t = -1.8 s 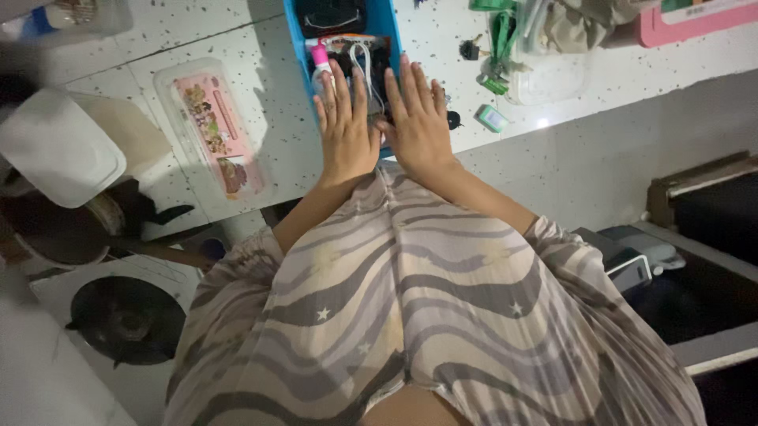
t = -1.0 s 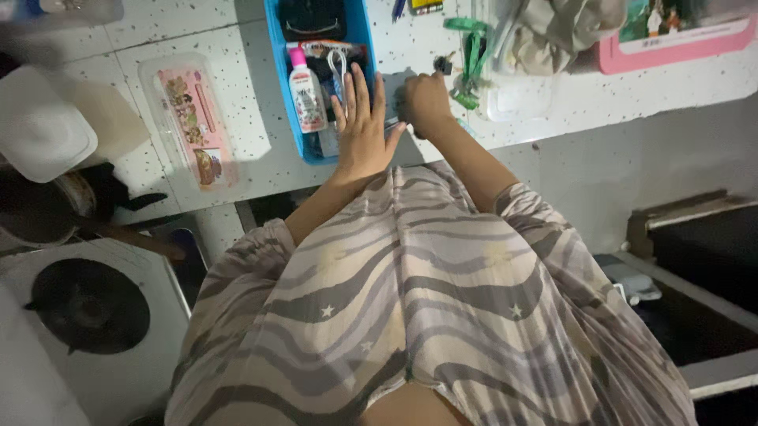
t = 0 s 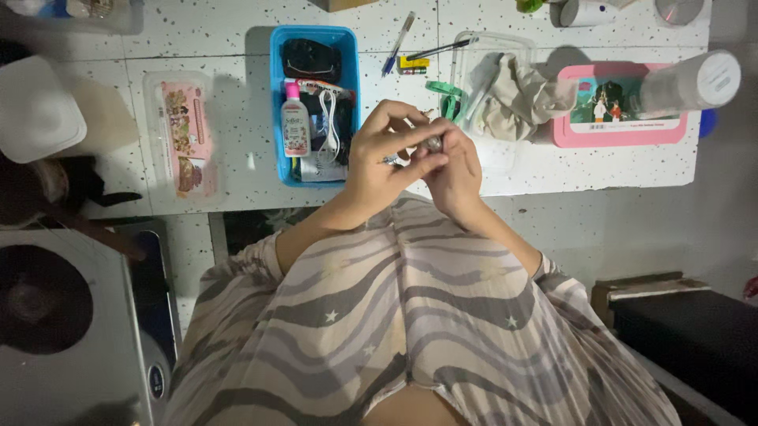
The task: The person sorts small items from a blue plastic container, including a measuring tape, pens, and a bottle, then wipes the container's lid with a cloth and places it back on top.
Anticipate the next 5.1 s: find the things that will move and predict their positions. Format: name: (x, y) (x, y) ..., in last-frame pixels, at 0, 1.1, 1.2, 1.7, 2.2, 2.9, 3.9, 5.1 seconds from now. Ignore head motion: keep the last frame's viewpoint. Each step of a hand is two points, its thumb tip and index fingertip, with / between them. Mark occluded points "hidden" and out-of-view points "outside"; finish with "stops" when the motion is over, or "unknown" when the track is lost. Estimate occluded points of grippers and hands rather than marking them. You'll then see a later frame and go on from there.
small dark battery: (434, 143) (411, 143) (403, 144) (423, 142) (415, 140) (417, 150) (367, 146) hidden
left hand: (444, 159)/(444, 121) (425, 159)/(428, 157) (412, 148)/(413, 144) (402, 154)/(414, 139) (395, 151)/(405, 141) (402, 159)/(401, 145) (370, 146)/(370, 124) (323, 123)/(324, 105)
right hand: (460, 129)/(427, 136) (434, 130)/(411, 144) (418, 138)/(415, 137) (431, 146)/(417, 134) (407, 145)/(421, 123) (415, 153)/(411, 141) (381, 152)/(383, 130) (348, 66)/(354, 64)

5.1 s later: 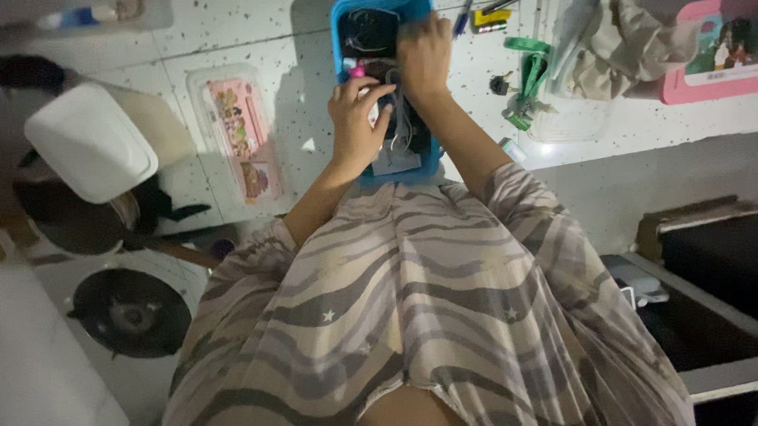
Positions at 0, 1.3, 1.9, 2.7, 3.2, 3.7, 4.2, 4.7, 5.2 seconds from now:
small dark battery: (490, 27) hidden hidden (547, 69) (520, 105) (525, 117) (539, 113) (552, 109) (547, 106)
left hand: (390, 109)/(391, 88) (446, 53)/(436, 1) (457, 94)/(439, 51) (463, 95)/(450, 54) (542, 113)/(546, 83) (533, 123)/(533, 105) (538, 140)/(543, 135) (537, 134)/(536, 116) (527, 129)/(527, 114)
right hand: (405, 39)/(411, 35) (493, 15)/outside (503, 39)/(500, 27) (554, 75)/(538, 65) (512, 118)/(503, 103) (517, 129)/(507, 112) (525, 141)/(501, 131) (551, 113)/(559, 89) (548, 120)/(557, 111)

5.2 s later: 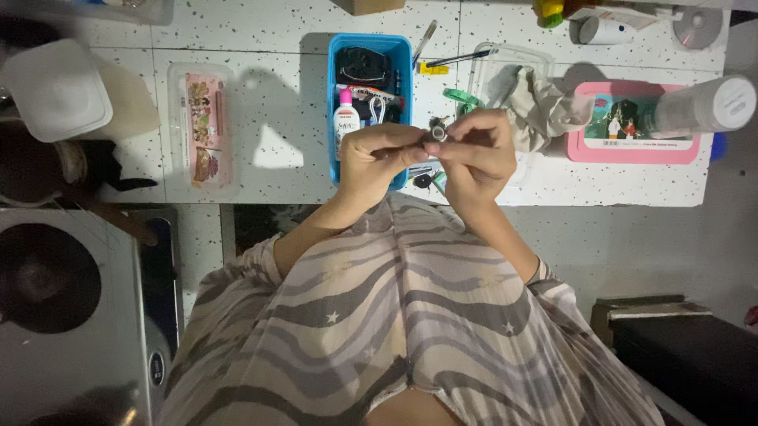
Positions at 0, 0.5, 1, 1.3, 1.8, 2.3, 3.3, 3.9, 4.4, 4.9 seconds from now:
small dark battery: (436, 134) (427, 143) (410, 163) (399, 145) hidden hidden (389, 93) stops
clear pen with blue grip: (423, 44) (423, 44) (423, 44) (423, 44) (423, 44) (423, 44) (436, 15) (411, 100) (445, 142) (419, 147)
left hand: (424, 153)/(424, 140) (420, 156)/(414, 139) (418, 179)/(414, 131) (394, 145)/(401, 120) (373, 124)/(380, 106) (372, 120)/(376, 105) (366, 110)/(373, 99) (421, 113)/(430, 140) (447, 157)/(456, 137) (424, 149)/(426, 128)
right hand: (429, 144)/(435, 136) (428, 151)/(444, 131) (419, 160)/(407, 190) (398, 161)/(393, 158) (395, 88)/(403, 59) (399, 78)/(401, 75) (428, 38)/(438, 43) (425, 139)/(415, 160) (439, 164)/(433, 134) (466, 147)/(465, 115)

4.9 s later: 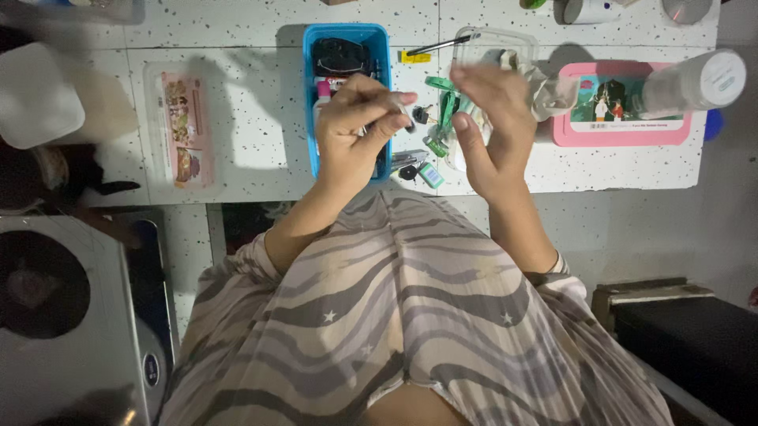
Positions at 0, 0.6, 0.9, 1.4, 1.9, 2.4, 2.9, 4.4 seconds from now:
clear pen with blue grip: (403, 114) (411, 128) (431, 134) (437, 134) (447, 130) (444, 124) (441, 133) (416, 131)
left hand: (411, 120)/(411, 98) (376, 137)/(372, 125) (405, 154)/(399, 143) (417, 157)/(411, 139) (424, 170)/(425, 160) (426, 157)/(426, 147) (422, 155)/(417, 141) (429, 140)/(421, 110)
right hand: (453, 117)/(451, 83) (458, 137)/(468, 118) (485, 126)/(480, 108) (489, 120)/(472, 111) (474, 110)/(448, 118) (471, 100)/(448, 103) (482, 109)/(472, 100) (414, 134)/(427, 125)

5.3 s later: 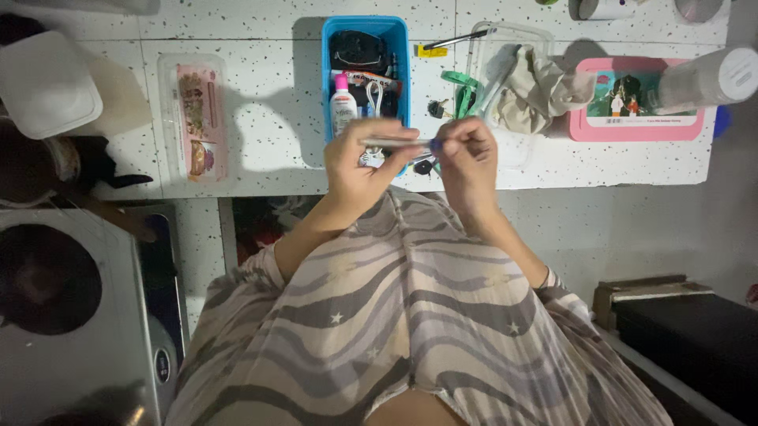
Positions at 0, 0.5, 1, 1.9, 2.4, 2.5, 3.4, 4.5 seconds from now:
clear pen with blue grip: (409, 143) (421, 151) (425, 132) hidden hidden hidden hidden hidden
black pen: (455, 40) (455, 40) (455, 40) (455, 40) (455, 40) (455, 40) (492, 8) (570, 59)
left hand: (417, 148)/(396, 127) (421, 174)/(417, 163) (410, 167)/(413, 138) (369, 138)/(373, 120) (391, 130)/(391, 89) (398, 128)/(397, 89) (415, 97)/(404, 54) (449, 127)/(450, 98)
right hand: (449, 145)/(453, 141) (442, 143)/(436, 129) (444, 110)/(472, 95) (401, 125)/(402, 113) (447, 75)/(449, 56) (460, 53)/(456, 23) (489, 25)/(495, 18) (526, 76)/(539, 59)

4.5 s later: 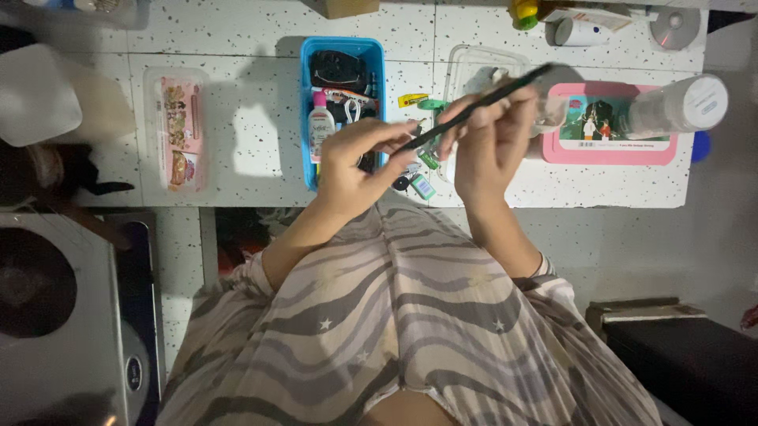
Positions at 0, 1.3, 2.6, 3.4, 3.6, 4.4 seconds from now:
black pen: (476, 106) (428, 167) (416, 144) (425, 126) (375, 141) hidden
green lanyard strap: (434, 128) (434, 128) (434, 128) (434, 128) (434, 128) (412, 113)
left hand: (412, 151)/(412, 124) (398, 175)/(413, 200) (432, 156)/(411, 107) (367, 135)/(352, 101) (370, 154)/(368, 144) (356, 142)/(349, 125)
right hand: (482, 108)/(493, 92) (445, 155)/(454, 139) (411, 169)/(406, 175) (419, 154)/(401, 167) (364, 170)/(364, 171) (408, 140)/(417, 130)

